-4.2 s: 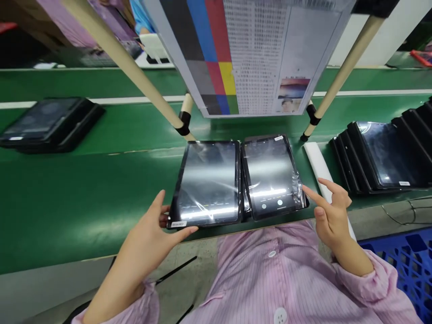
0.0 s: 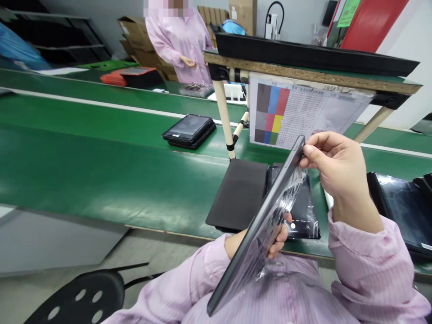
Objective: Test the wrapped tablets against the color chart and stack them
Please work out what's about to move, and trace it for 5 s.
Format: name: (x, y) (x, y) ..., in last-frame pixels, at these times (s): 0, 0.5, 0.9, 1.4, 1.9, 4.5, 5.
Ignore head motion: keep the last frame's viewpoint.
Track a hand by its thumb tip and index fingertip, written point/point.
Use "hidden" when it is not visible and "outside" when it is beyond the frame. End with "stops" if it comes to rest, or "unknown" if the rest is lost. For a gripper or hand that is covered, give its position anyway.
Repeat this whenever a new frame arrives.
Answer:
plastic-wrapped black tablet: (260, 225) (265, 226) (278, 225) (284, 158) (283, 159) (241, 193) (241, 193)
stack of wrapped tablets: (189, 131) (189, 131) (189, 131) (189, 131) (189, 131) (230, 136) (181, 154)
right hand: (295, 143)/(305, 148) (302, 144)/(307, 152) (312, 163)/(315, 155) (325, 156)/(294, 151) (326, 164)/(291, 157) unknown

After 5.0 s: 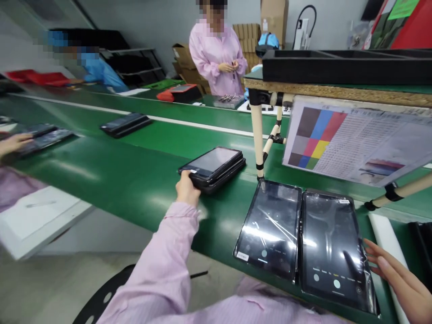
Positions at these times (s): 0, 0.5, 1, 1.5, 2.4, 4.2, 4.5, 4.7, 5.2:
plastic-wrapped black tablet: (334, 248) (334, 248) (328, 241) (343, 244) (323, 206) (340, 241) (334, 239) stops
stack of wrapped tablets: (213, 168) (190, 203) stops
left hand: (187, 165)/(189, 167) (173, 216)/(183, 205) (314, 275)/(306, 240) (336, 281)/(316, 237) (308, 277)/(268, 224) (312, 228)/(305, 211) (331, 262)/(318, 220) (285, 245)/(294, 225) (264, 226)/(265, 216)

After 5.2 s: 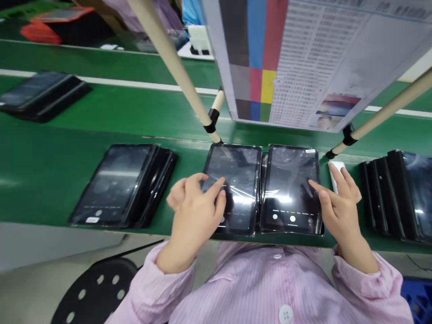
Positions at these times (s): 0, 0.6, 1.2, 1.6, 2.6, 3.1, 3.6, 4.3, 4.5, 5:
plastic-wrapped black tablet: (292, 189) (292, 189) (296, 190) (299, 197) (266, 200) outside outside hidden hidden hidden
left hand: (219, 191)/(223, 181) (236, 195)/(244, 186) (282, 197)/(274, 174) (272, 212)/(274, 186) (234, 202)/(227, 176) outside outside/(424, 309) (248, 237)/(256, 230) (239, 229)/(246, 216) (248, 231)/(252, 196)
right hand: (321, 191)/(308, 184) (340, 188)/(324, 179) unknown

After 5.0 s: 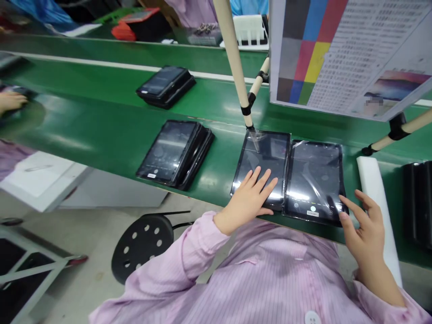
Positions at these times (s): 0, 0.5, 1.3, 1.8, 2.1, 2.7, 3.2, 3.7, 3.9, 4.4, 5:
left hand: (268, 212)/(276, 180) (277, 206)/(275, 182) (291, 147)/(293, 143) (287, 146)/(292, 144) (288, 147)/(293, 143) (284, 145)/(284, 139) (284, 149)/(286, 140) (241, 197)/(251, 197) (245, 152)/(239, 132) (248, 189)/(259, 184) (261, 210)/(267, 202)
right hand: (340, 211)/(338, 198) (312, 217)/(320, 196) (314, 213)/(347, 200) (317, 218)/(347, 202) (320, 213)/(354, 196) (323, 212)/(346, 190) (336, 208)/(344, 188) (357, 205)/(343, 198) (352, 210)/(337, 208) (364, 221)/(350, 205) (365, 225)/(351, 208)

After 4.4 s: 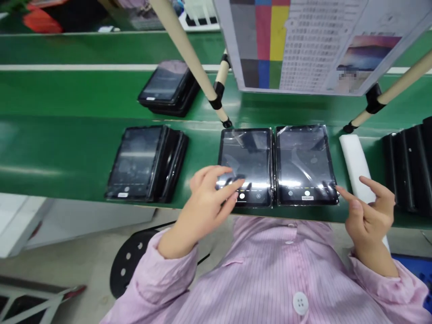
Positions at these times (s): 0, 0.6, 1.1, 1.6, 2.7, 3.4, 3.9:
white foam strip: (360, 180) (360, 180) (361, 181) (344, 159) (321, 158) (321, 158) (388, 172)
left hand: (232, 190)/(243, 183) (250, 209)/(256, 198) (241, 206)/(237, 180) (238, 205)/(219, 169) (278, 214)/(285, 199) (265, 217)/(269, 205) (257, 211)/(258, 195)
right hand: (350, 200)/(337, 187) (352, 203)/(338, 190) (343, 191)/(349, 178) (353, 185)/(348, 163) (332, 163)/(317, 155) (328, 165)/(314, 153) (366, 196)/(383, 182)

